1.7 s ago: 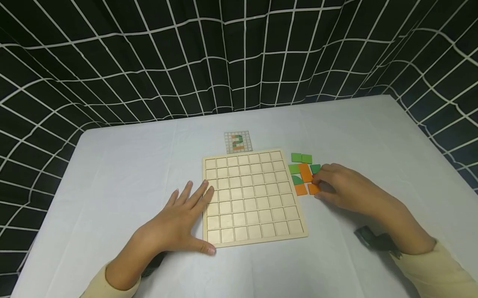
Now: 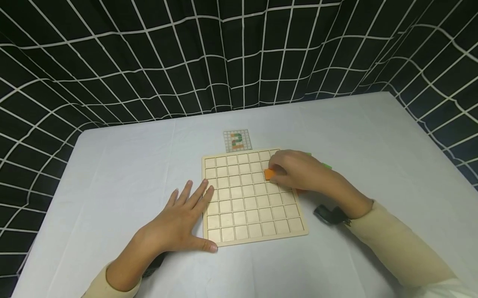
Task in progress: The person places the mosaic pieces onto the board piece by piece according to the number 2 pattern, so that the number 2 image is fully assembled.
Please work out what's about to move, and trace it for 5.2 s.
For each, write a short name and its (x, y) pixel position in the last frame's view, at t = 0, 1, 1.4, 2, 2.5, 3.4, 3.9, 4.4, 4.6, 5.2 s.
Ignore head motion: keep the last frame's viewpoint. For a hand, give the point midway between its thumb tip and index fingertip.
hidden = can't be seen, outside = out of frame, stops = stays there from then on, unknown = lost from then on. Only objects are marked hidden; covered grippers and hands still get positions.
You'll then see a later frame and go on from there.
orange square tile: (269, 175) (243, 173) (236, 171) stops
light green square tile: (296, 155) (296, 155) (296, 155) (296, 155) (294, 152) (291, 147) (289, 144) (271, 156) (266, 161) (251, 169)
right hand: (276, 177) (251, 177) (243, 174) (245, 179) (293, 154) (297, 152) (291, 151) (276, 160) (270, 163) (256, 171)

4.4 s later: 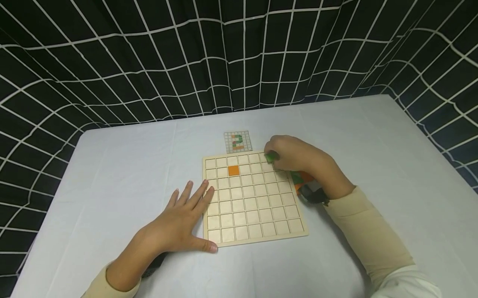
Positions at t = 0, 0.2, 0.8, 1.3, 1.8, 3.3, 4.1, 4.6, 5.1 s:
light green square tile: (271, 157) (266, 161) (251, 169) (247, 171) stops
dark green quarter-circle tile: (315, 167) (315, 167) (315, 167) (315, 167) (315, 167) (315, 167) (314, 167) (314, 166) (313, 151)
right hand: (276, 161) (270, 164) (256, 172) (252, 173) (254, 185) (239, 204) (302, 173) (324, 170) (318, 157)

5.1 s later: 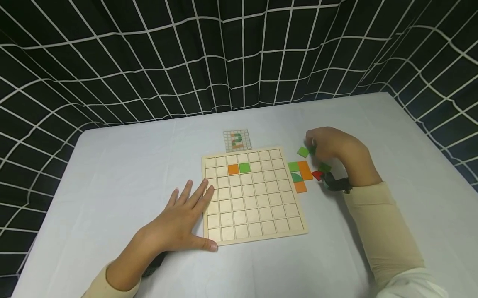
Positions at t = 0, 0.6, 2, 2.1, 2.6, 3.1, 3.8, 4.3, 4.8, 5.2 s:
dark green quarter-circle tile: (312, 150) (308, 145) (275, 158) (272, 159) (257, 166) stops
light green square tile: (302, 151) (302, 150) (302, 150) (302, 150) (302, 150) (302, 150) (301, 150) (298, 148) (295, 150) (284, 158)
right hand: (318, 155) (312, 153) (274, 165) (272, 166) (265, 166) (261, 170) (307, 157) (305, 155) (300, 158) (285, 165)

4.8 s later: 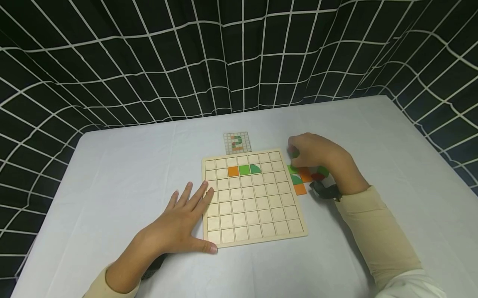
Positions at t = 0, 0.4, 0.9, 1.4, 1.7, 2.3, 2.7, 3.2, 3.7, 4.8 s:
light green square tile: (294, 152) (283, 160) (269, 172) (261, 178) (258, 176) stops
dark green quarter-circle tile: (296, 180) (296, 180) hidden hidden hidden hidden (294, 178) (293, 174) (293, 169) (288, 162)
light green square tile: (293, 170) (293, 170) (293, 170) (293, 170) (293, 170) (293, 170) (293, 170) (289, 167) (288, 160) hidden
orange square tile: (300, 190) (300, 190) (300, 190) (300, 190) (300, 190) (300, 190) (300, 190) (299, 190) (300, 180) (301, 179)
right hand: (299, 160) (285, 167) (273, 179) (264, 183) (259, 182) (262, 180) (307, 179) (303, 185) (303, 175) (295, 167)

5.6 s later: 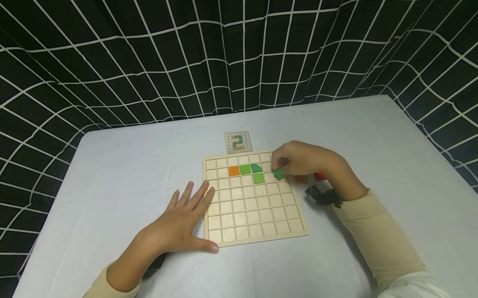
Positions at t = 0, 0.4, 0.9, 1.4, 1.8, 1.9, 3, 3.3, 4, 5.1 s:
dark green quarter-circle tile: (279, 175) (270, 181) (261, 186) stops
light green square tile: (326, 169) (326, 169) (326, 169) (326, 169) (326, 169) (326, 169) hidden hidden hidden (297, 156)
red quarter-circle tile: (320, 176) (320, 176) (320, 176) (320, 176) (320, 176) (320, 176) (318, 177) (306, 173) stops
orange square tile: hidden hidden hidden hidden (305, 165) (305, 165) (305, 165) (298, 164) (293, 164) (291, 163)
right hand: (285, 173) (276, 179) (268, 185) (267, 189) (265, 192) (264, 193) (324, 174) (313, 171) (306, 163) (306, 165)

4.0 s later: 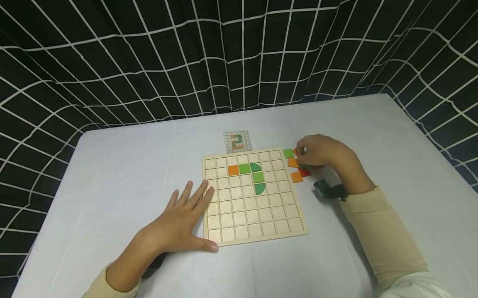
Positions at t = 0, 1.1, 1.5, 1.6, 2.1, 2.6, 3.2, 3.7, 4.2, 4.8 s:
light green square tile: hidden (297, 156) (296, 157) (292, 159) (280, 171) (265, 180) (252, 189) stops
right hand: (305, 162) (305, 164) (302, 167) (299, 169) (284, 174) (271, 184) (256, 193) (256, 196) unknown

